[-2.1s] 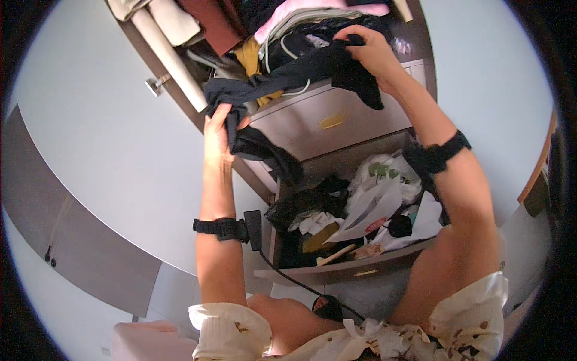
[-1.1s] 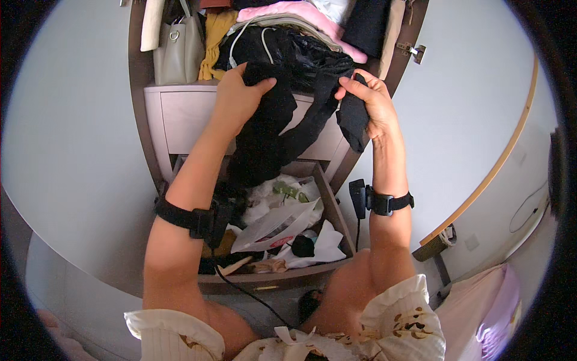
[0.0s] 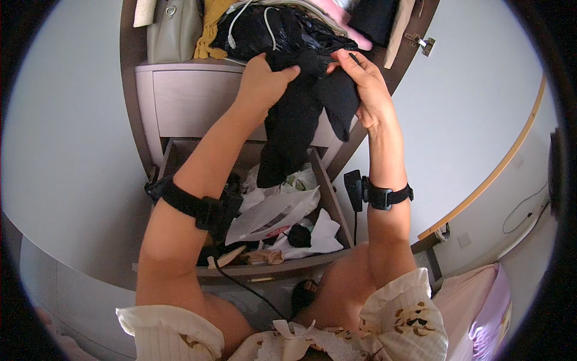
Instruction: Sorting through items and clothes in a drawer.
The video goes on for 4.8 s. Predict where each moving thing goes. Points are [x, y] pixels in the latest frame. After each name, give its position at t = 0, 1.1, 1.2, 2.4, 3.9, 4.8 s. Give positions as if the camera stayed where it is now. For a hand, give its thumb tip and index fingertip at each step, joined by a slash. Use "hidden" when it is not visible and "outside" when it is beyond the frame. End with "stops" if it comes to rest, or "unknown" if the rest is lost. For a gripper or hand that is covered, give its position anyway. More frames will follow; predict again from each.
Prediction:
black sock: [284, 122] [255, 98] [255, 98] [291, 141] [233, 162] hidden
black sock: [335, 90] [332, 115] [329, 115] [312, 142] [252, 167] hidden
black plastic bag: [199, 186] [199, 186] [199, 186] [199, 186] [199, 186] [187, 182]
left hand: [301, 71]/[292, 61] [248, 59]/[229, 47] [247, 58]/[227, 48] [322, 67]/[324, 67] [182, 195]/[178, 161] [166, 172]/[169, 174]
right hand: [339, 55]/[334, 58] [359, 60]/[361, 63] [360, 60]/[361, 63] [337, 53]/[346, 48] [242, 147]/[240, 142] [195, 174]/[204, 164]

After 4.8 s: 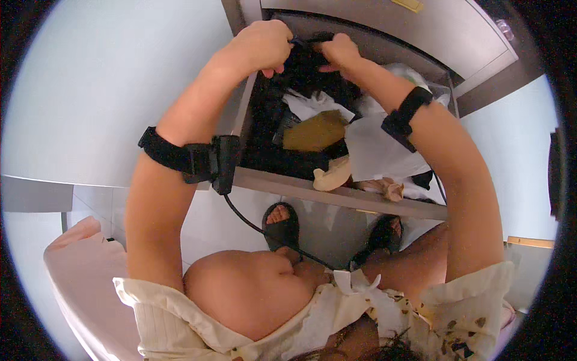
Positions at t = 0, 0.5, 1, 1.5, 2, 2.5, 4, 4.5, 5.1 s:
translucent zip bag: [380, 149] [380, 149] [380, 161] [517, 230] [499, 260] hidden hidden hidden hidden
mustard sock: [314, 132] [314, 132] [314, 132] [314, 132] [314, 132] [314, 132] [318, 145] [365, 138] [397, 144]
black plastic bag: [302, 68] [319, 56] [319, 56] [319, 56] [319, 56] [319, 56] [283, 74] [279, 78] [297, 82]
left hand: [280, 51]/[282, 55] [296, 41]/[289, 13] [359, 145]/[360, 104] [341, 109]/[339, 82] [307, 93]/[308, 72] [294, 85]/[293, 67] [266, 75]/[247, 70] [251, 35]/[255, 39] outside
right hand: [312, 61]/[324, 52] [425, 128]/[420, 80] [420, 153]/[413, 133] [535, 251]/[538, 232] [509, 272]/[508, 271] [521, 236]/[515, 237] [343, 134]/[338, 126] [405, 127]/[404, 122] [342, 141]/[334, 129]

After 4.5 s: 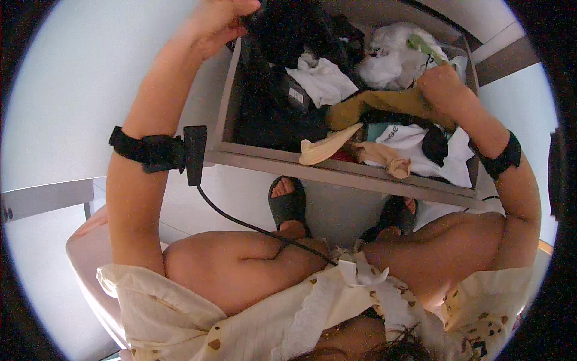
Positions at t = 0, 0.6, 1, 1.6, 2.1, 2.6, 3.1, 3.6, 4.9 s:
mustard sock: [388, 105] [430, 110] stops
black plastic bag: [284, 41] [306, 44] [299, 46] [321, 47] [328, 77] [322, 40] [341, 38] [182, 54] [184, 90]
left hand: outside/[253, 3] outside outside outside [256, 68]/[232, 57] outside outside outside [98, 36]/[117, 26]
right hand: [432, 95]/[431, 89] [364, 107]/[354, 95] [341, 110]/[341, 92] [400, 3]/outside [407, 87]/[406, 60] outside outside [346, 52]/[342, 47] [321, 62]/[303, 34]

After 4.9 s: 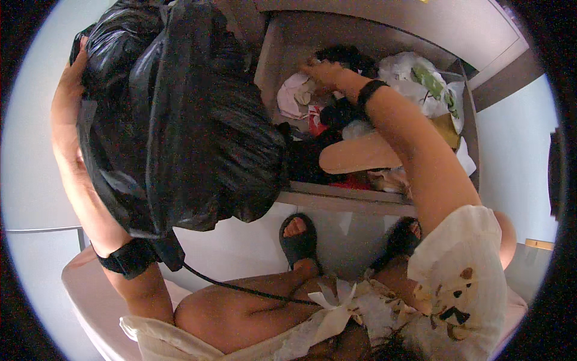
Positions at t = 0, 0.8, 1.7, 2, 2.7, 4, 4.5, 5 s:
black plastic bag: [180, 122] [296, 19] [335, 30] stops
pink face mask: [290, 95] [366, 122] [489, 83] [480, 69] [466, 52] [457, 64] [492, 38] hidden
off-white ankle sock: [307, 92] [351, 150] [343, 142] stops
left hand: [88, 42]/[111, 35] outside [467, 76]/[454, 72] [448, 40]/[440, 43] [477, 43]/[462, 35] [456, 28]/[453, 34] [431, 50]/[425, 37] [428, 59]/[424, 48]
right hand: [318, 94]/[300, 65] [396, 143]/[391, 115] [511, 61]/[499, 66] [516, 61]/[510, 68] [466, 85]/[472, 49] [488, 81]/[476, 46] [507, 51]/[501, 43] unknown

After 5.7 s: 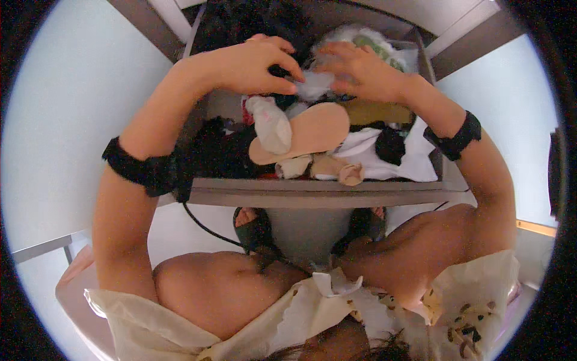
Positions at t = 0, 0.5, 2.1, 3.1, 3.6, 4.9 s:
black plastic bag: [252, 23] [268, 62] [244, 71] [255, 79] stops
beige insole: [305, 132] [305, 132] [305, 132] [305, 132] [305, 132] [316, 137]
black sock with small logo: [236, 153] [236, 153] [240, 133] [305, 76] [300, 71] hidden
left hand: [287, 92]/[295, 77] [251, 78]/[251, 56] [241, 48]/[233, 58] [279, 75]/[273, 68] [260, 53]/[252, 58] [262, 147]/[282, 126]
right hand: [337, 83]/[325, 67] [306, 96]/[294, 77] [250, 137]/[228, 125] [329, 87]/[314, 67] [342, 81]/[338, 74] [319, 125]/[302, 109]

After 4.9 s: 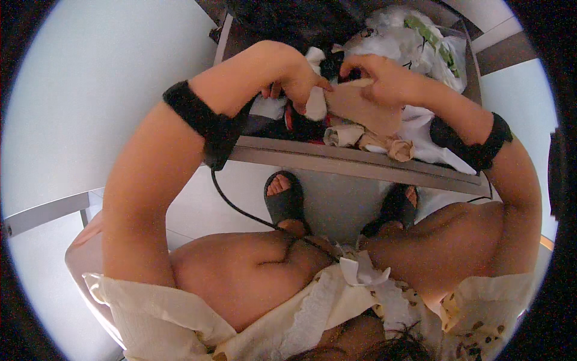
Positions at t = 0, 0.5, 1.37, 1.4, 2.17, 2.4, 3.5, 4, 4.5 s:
beige insole: [361, 106] [330, 33] hidden hidden [276, 91] [277, 97] [267, 102] [257, 86] [250, 117]
off-white ankle sock: [315, 95] [283, 62] [306, 67] [296, 66] hidden hidden hidden hidden hidden
red and white packet: [293, 120] [293, 120] [293, 120] [293, 120] [309, 123] [310, 129] [320, 152] [326, 126] [392, 135]
left hand: [301, 113]/[322, 92] [266, 77]/[252, 57] [282, 107]/[295, 98] [282, 105]/[294, 96] [301, 84]/[299, 71] [306, 86]/[301, 71] [304, 117]/[286, 102] [284, 134]/[311, 67] [290, 57]/[304, 36]
right hand: [365, 93]/[345, 74] [351, 28]/[351, 18] [347, 145]/[336, 132] [336, 141]/[328, 128] [301, 135]/[292, 123] [299, 137]/[296, 129] [366, 146]/[360, 131] [340, 101]/[334, 92] [367, 18]/outside

